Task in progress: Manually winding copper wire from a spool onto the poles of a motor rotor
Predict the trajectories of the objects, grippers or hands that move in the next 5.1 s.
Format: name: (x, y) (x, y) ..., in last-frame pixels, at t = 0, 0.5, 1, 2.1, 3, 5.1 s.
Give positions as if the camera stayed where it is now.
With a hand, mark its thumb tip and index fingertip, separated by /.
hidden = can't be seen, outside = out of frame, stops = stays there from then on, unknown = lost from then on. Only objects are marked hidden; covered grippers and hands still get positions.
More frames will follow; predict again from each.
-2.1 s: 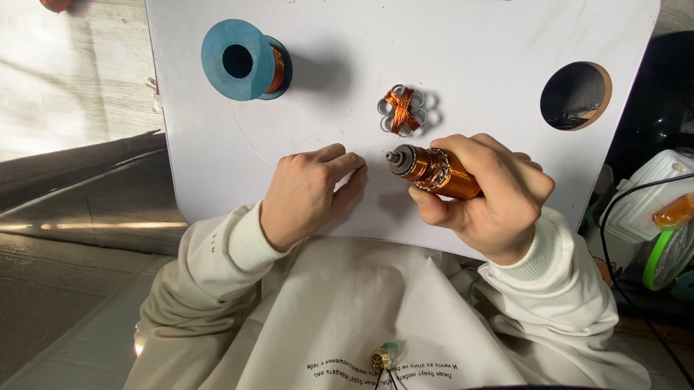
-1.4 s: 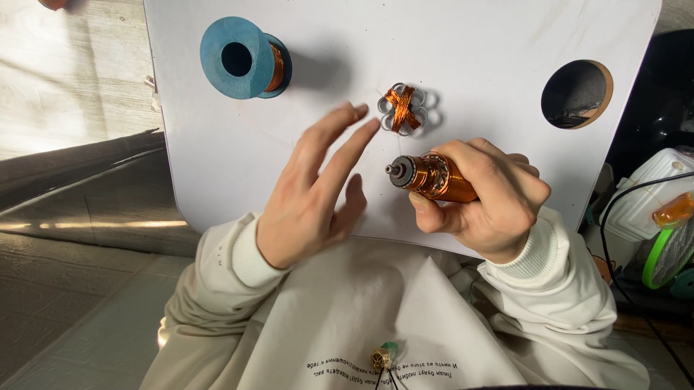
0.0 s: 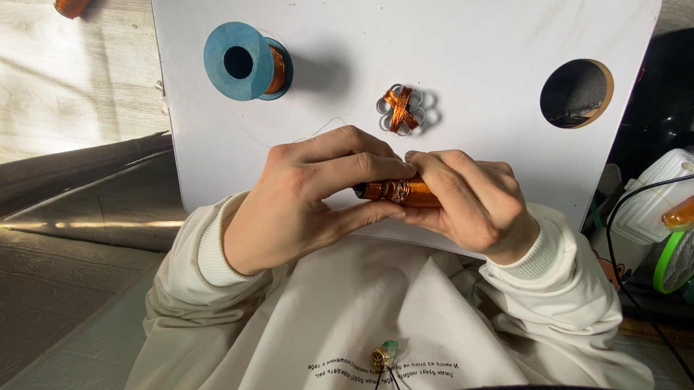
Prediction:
blue spool of copper wire: (248, 63) (248, 63) (248, 63) (261, 66) (263, 63) (290, 72)
copper-wound cylindrical motor rotor: (403, 192) (406, 179) (465, 157) (511, 158) (511, 162) (508, 175)
left hand: (400, 218)/(403, 181) (405, 207)/(407, 166) (283, 96)/(218, 49) (270, 82)/(244, 10) (278, 102)/(254, 6) (297, 94)/(287, 36)
right hand: (387, 191)/(415, 153) (389, 179)/(421, 137) (438, 157)/(474, 120) (481, 159)/(517, 130) (484, 165)/(516, 137) (500, 185)/(510, 159)

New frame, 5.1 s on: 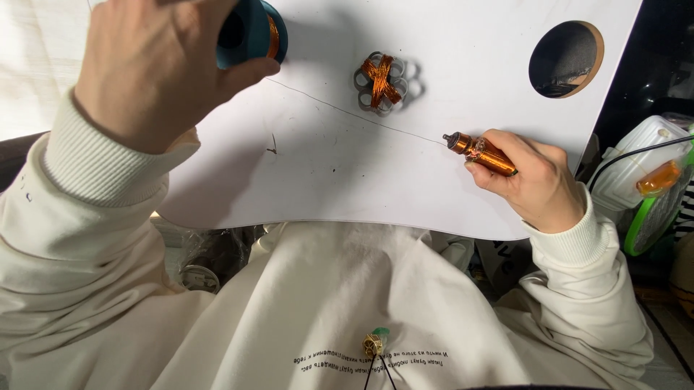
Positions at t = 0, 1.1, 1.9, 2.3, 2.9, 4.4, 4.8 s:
blue spool of copper wire: (249, 32) (249, 37) (279, 53) (290, 88) (281, 62) (266, 45) (258, 45)
copper-wound cylindrical motor rotor: (481, 153) (476, 161) (471, 157) (486, 140) (486, 192) (474, 225) (570, 127)
left hand: (259, 61)/outside (267, 58)/outside (304, 83)/(292, 3) (279, 128)/(326, 91) (287, 125)/(319, 88) (243, 95)/(293, 69) (235, 89)/(285, 66)
right hand: (474, 164)/(483, 136) (473, 174)/(480, 146) (463, 170)/(469, 144) (475, 153)/(478, 148) (485, 208)/(468, 190) (475, 238)/(465, 227) (557, 139)/(560, 123)

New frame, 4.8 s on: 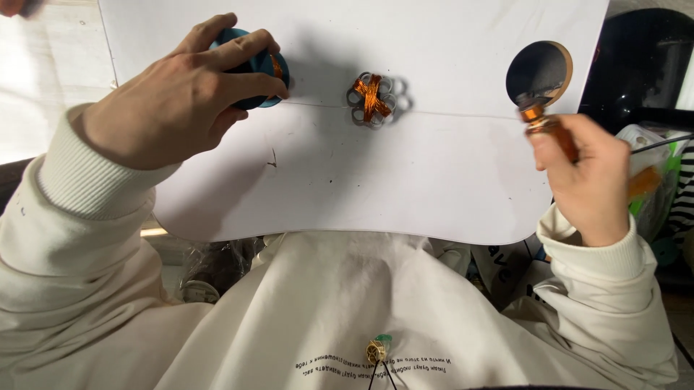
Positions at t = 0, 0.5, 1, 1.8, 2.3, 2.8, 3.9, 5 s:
blue spool of copper wire: (250, 69) (237, 65) (233, 61) (205, 60) (171, 48) (179, 54) (183, 67) (172, 86)
copper-wound cylindrical motor rotor: (547, 130) (605, 220) (546, 247) (586, 219) hidden hidden (532, 186) (504, 188)
left hand: (231, 110)/(276, 87) (216, 104)/(260, 81) (215, 102)/(260, 76) (201, 102)/(243, 70) (198, 83)/(175, 12) (198, 92)/(209, 25) (183, 108)/(188, 20) (179, 101)/(157, 36)
right hand: (535, 142)/(537, 127) (589, 237)/(573, 220) (547, 261)/(529, 260) (583, 230)/(570, 216) unknown

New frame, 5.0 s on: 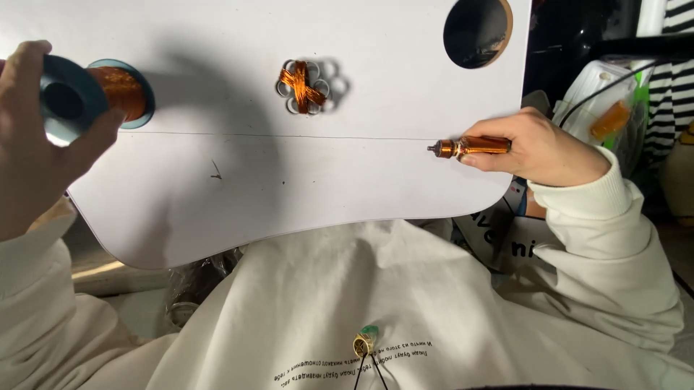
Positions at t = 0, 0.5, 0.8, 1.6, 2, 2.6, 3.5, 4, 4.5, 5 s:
blue spool of copper wire: (92, 99) (117, 99) (118, 97) (154, 89) (167, 90) (173, 99) (214, 122) (229, 135) (235, 139) (228, 133)
copper-wound cylindrical motor rotor: (472, 146) (466, 146) (464, 144) (419, 150) (386, 147) (354, 148) (331, 140) (320, 135) (336, 139) (367, 208)
left hand: (107, 114)/(56, 45) (117, 110)/(65, 39) (150, 113)/(53, 40) (178, 108)/(99, 30) (177, 119)/(155, 42) (213, 117)/(156, 32) (230, 146)/(217, 75) (236, 169)/(261, 120) (241, 167)/(269, 136) (218, 155)/(264, 132)
right hand: (466, 164)/(463, 151) (467, 162)/(461, 146) (465, 163)/(458, 145) (418, 167)/(414, 151) (383, 161)/(384, 150) (348, 163)/(361, 157) (328, 153)/(342, 162) (319, 140)/(322, 159) (337, 132)/(347, 154) (372, 219)/(365, 215)

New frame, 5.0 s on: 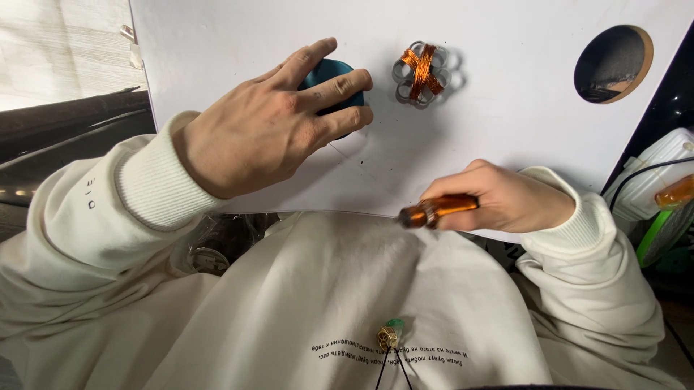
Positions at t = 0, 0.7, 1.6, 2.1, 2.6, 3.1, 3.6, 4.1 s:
blue spool of copper wire: (331, 99) (316, 93) (285, 69) (264, 53) (267, 59) (248, 57) (241, 35) (258, 41)
copper-wound cylindrical motor rotor: (439, 209) (549, 163) (543, 252) (553, 242) (619, 174) (579, 204) (544, 181) (523, 176)
left hand: (313, 117)/(365, 107) (314, 126)/(348, 101) (271, 113)/(308, 82) (249, 99)/(284, 64) (254, 103)/(285, 67) (246, 93)/(256, 7) (260, 85)/outside (261, 55)/outside
right hand: (443, 221)/(435, 215) (556, 175)/(527, 164) (547, 263)/(531, 251) (554, 253)/(549, 249) (618, 185)/(613, 179) (578, 217)/(563, 204) (540, 191)/(529, 182) (519, 188)/(516, 178)

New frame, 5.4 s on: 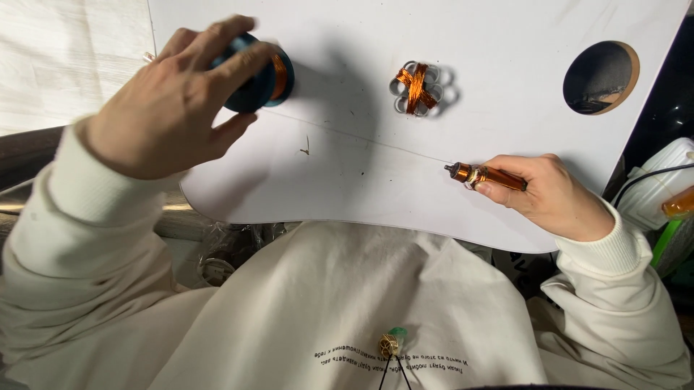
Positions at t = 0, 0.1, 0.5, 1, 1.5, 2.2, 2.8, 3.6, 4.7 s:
blue spool of copper wire: (255, 74) (257, 85) (274, 100) (274, 100) (274, 100) (274, 100) (274, 100) (270, 106) (257, 86)
copper-wound cylindrical motor rotor: (487, 177) (482, 176) (471, 173) (452, 179) (448, 172) (487, 161) (528, 186) (570, 184) (538, 181)
left hand: (245, 110)/(266, 34) (256, 128)/(276, 53) (290, 149)/(304, 73) (386, 176)/(393, 148) (398, 183)/(391, 180) (358, 186)/(350, 189) (330, 141)/(331, 139) (289, 126)/(270, 56) (264, 119)/(272, 46)
right hand: (481, 189)/(475, 181) (478, 189)/(474, 181) (468, 188)/(466, 182) (450, 189)/(449, 188) (443, 182)/(440, 184) (471, 177)/(472, 164) (518, 203)/(512, 183) (561, 194)/(567, 178) (534, 192)/(525, 174)

